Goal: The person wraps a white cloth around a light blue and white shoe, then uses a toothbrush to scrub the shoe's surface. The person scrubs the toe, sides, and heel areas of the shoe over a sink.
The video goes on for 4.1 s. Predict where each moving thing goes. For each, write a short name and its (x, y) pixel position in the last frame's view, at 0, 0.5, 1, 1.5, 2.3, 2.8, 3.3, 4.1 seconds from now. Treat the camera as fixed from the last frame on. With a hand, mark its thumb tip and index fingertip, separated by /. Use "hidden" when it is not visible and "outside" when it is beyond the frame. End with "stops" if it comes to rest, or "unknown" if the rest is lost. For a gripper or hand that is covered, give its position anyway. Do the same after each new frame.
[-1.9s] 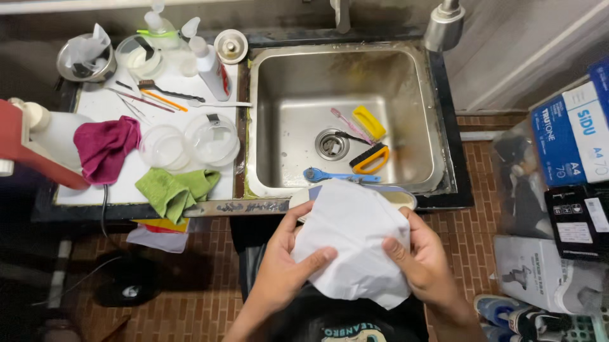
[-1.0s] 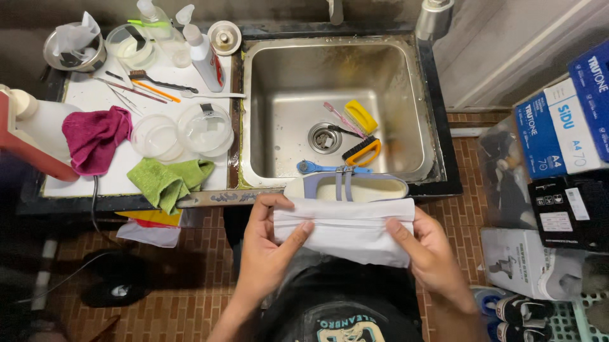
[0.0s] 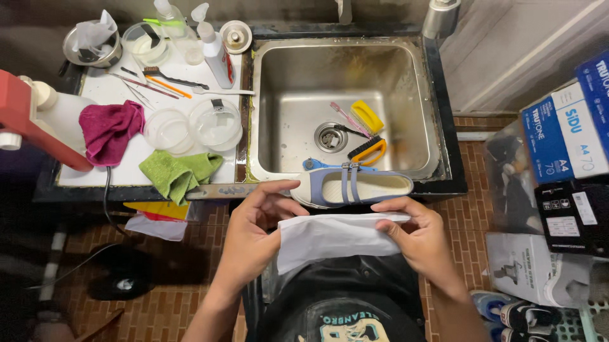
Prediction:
white cloth: (340, 237) (355, 205) (370, 225) (362, 216) (352, 229) (368, 234) (383, 229) (352, 238)
light blue and white shoe: (351, 187) (351, 187) (351, 187) (351, 187) (351, 187) (351, 187) (351, 187) (338, 169)
left hand: (306, 226)/(299, 192) (331, 239)/(349, 205) (361, 236)/(367, 236) (342, 216)/(348, 226) (335, 215)/(337, 220) (350, 236)/(350, 236) (328, 222)/(310, 162) (307, 155)/(313, 122)
right hand: (379, 229)/(377, 216) (361, 277)/(365, 268) (380, 229)/(375, 212) (386, 227)/(394, 210) (383, 230)/(387, 226) (361, 241)/(359, 239) (409, 233)/(381, 226) (383, 240)/(384, 243)

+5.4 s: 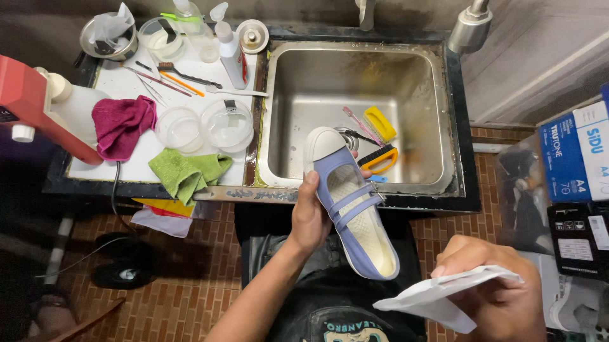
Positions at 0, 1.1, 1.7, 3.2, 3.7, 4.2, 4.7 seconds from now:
white cloth: (442, 294) (391, 296) (389, 282) (382, 247) (383, 264) (374, 323) (395, 308)
light blue and white shoe: (352, 204) (358, 211) (361, 212) (365, 210) (357, 215) (348, 230) (340, 200)
left hand: (314, 179)/(354, 160) (319, 201)/(338, 157) (321, 216)/(345, 165) (329, 219)/(354, 170) (309, 214)/(350, 172) (283, 200)/(334, 163) (279, 173)/(318, 139)
right hand: (446, 292)/(439, 288) (389, 296)/(383, 287) (402, 272)/(411, 265) (376, 223)/(369, 210) (376, 270)/(383, 255) (402, 339)/(388, 334) (409, 331)/(409, 325)

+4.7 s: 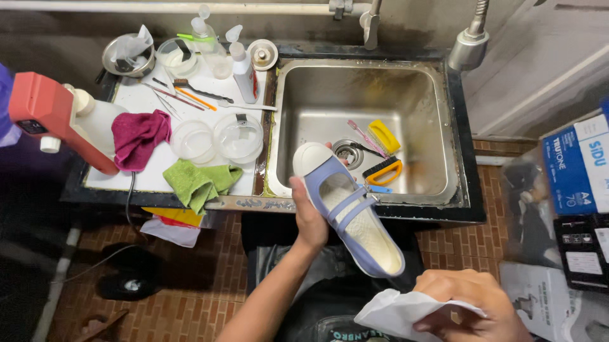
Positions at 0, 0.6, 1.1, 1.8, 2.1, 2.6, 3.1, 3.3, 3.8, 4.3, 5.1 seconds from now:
white cloth: (404, 313) (401, 292) (394, 310) (404, 304) (409, 299) (403, 255) (369, 213) (420, 250) (388, 251) (391, 250) (382, 227)
light blue and white shoe: (349, 210) (325, 171) (318, 176) (329, 195) (350, 204) (378, 214) (384, 241) (371, 222) (366, 213) (367, 215) (362, 219)
left hand: (291, 184)/(327, 152) (261, 150)/(296, 163) (274, 137)/(317, 112) (288, 158)/(337, 130) (307, 170)/(348, 149) (347, 210)/(373, 180) (340, 200)/(366, 182) (336, 197)/(360, 175) (329, 197)/(347, 169) (350, 206)/(368, 187) (347, 240)/(337, 197)
right hand: (419, 334)/(419, 330) (415, 305)/(421, 312) (420, 319)/(414, 318) (422, 313)/(420, 305) (426, 310)/(425, 302) (425, 228)/(421, 219) (402, 196)/(399, 192) (443, 230)/(433, 222) (367, 223)/(373, 223) (367, 223)/(372, 208) (360, 253)/(360, 236)

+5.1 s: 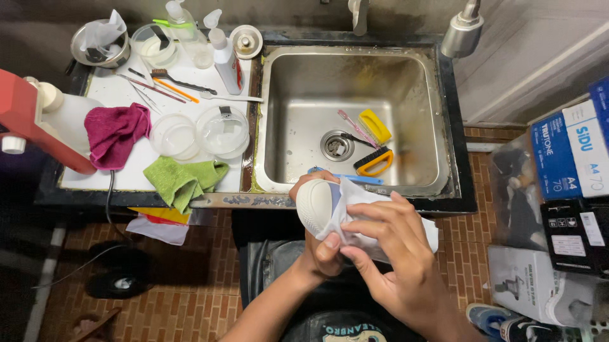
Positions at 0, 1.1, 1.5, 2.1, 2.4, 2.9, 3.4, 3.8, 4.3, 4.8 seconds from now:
white cloth: (371, 224) (385, 277) (379, 276) (357, 225) (345, 175) (342, 166) (342, 168) (342, 167) (342, 176) (331, 194)
light blue and white shoe: (350, 217) (365, 238) (363, 236) (348, 219) (333, 178) (333, 170) (332, 169) (333, 169) (332, 178) (336, 194)
left hand: (335, 240)/(324, 192) (341, 241)/(353, 203) (346, 239)/(361, 205) (313, 208)/(325, 178) (279, 167)/(290, 144) (287, 158)/(263, 142) (286, 159)/(263, 144) (273, 151)/(278, 137) (336, 200)/(319, 173) (342, 227)/(309, 180)
right hand: (349, 253)/(348, 234) (365, 227)/(364, 227) (376, 219)/(372, 220) (370, 250)/(373, 233) (423, 210)/(421, 186) (374, 201)/(386, 192) (366, 199)/(356, 204) (376, 204)/(364, 206) (373, 265)/(375, 218) (382, 229)/(374, 213)

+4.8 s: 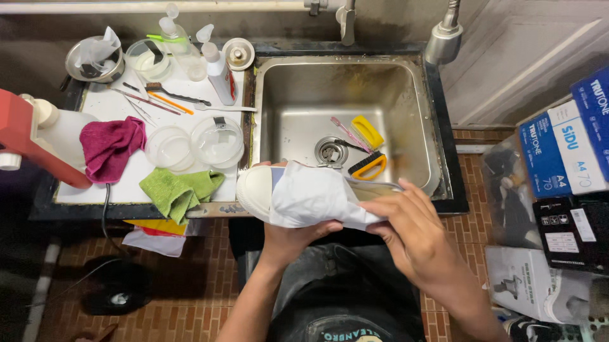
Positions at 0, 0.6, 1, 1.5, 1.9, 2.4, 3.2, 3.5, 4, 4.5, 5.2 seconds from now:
white cloth: (324, 198) (335, 201) (344, 210) (368, 222) (371, 239) (369, 244) (358, 226) (355, 216) (360, 233) (361, 235) (349, 201)
light blue and white shoe: (328, 197) (345, 198) (348, 205) (363, 219) (364, 227) (365, 227) (355, 221) (362, 211) (358, 221) (367, 222) (340, 197)
left hand: (336, 230)/(302, 185) (318, 227)/(317, 190) (318, 233)/(304, 183) (343, 253)/(322, 203) (354, 261)/(337, 209) (352, 251)/(348, 202) (332, 219)/(330, 190) (329, 218)/(321, 188) (342, 227)/(334, 192) (349, 229)/(340, 190) (295, 185)/(291, 171)
right hand: (374, 229)/(365, 214) (393, 226)/(372, 220) (366, 237)/(370, 232) (380, 246)/(375, 219) (372, 224)/(373, 219) (368, 224)/(359, 229) (365, 239)/(367, 230) (348, 239)/(342, 214) (358, 217)/(355, 198) (345, 210)/(361, 206) (373, 243)/(388, 208)

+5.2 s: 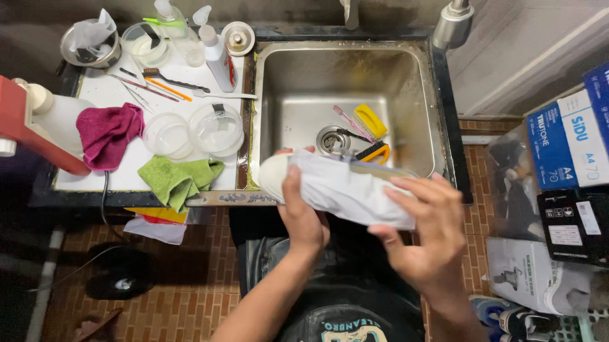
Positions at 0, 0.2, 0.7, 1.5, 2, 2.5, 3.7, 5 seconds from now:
white cloth: (350, 192) (335, 164) (335, 151) (355, 149) (353, 160) (338, 165) (327, 172) (330, 180)
light blue and white shoe: (341, 188) (323, 162) (323, 153) (346, 149) (346, 159) (343, 165) (339, 171) (342, 179)
left hand: (295, 175)/(291, 160) (273, 154)/(280, 145) (273, 136)/(280, 137) (345, 153)/(298, 129) (354, 183)/(321, 145) (319, 198)/(325, 141) (297, 169)/(295, 138) (305, 179)/(302, 146)
right hand: (374, 235)/(390, 200) (410, 210)/(426, 195) (376, 176)/(381, 184) (397, 178)/(416, 147) (386, 203)/(424, 162) (381, 209)/(374, 188) (356, 203)/(350, 190) (344, 217)/(352, 209)

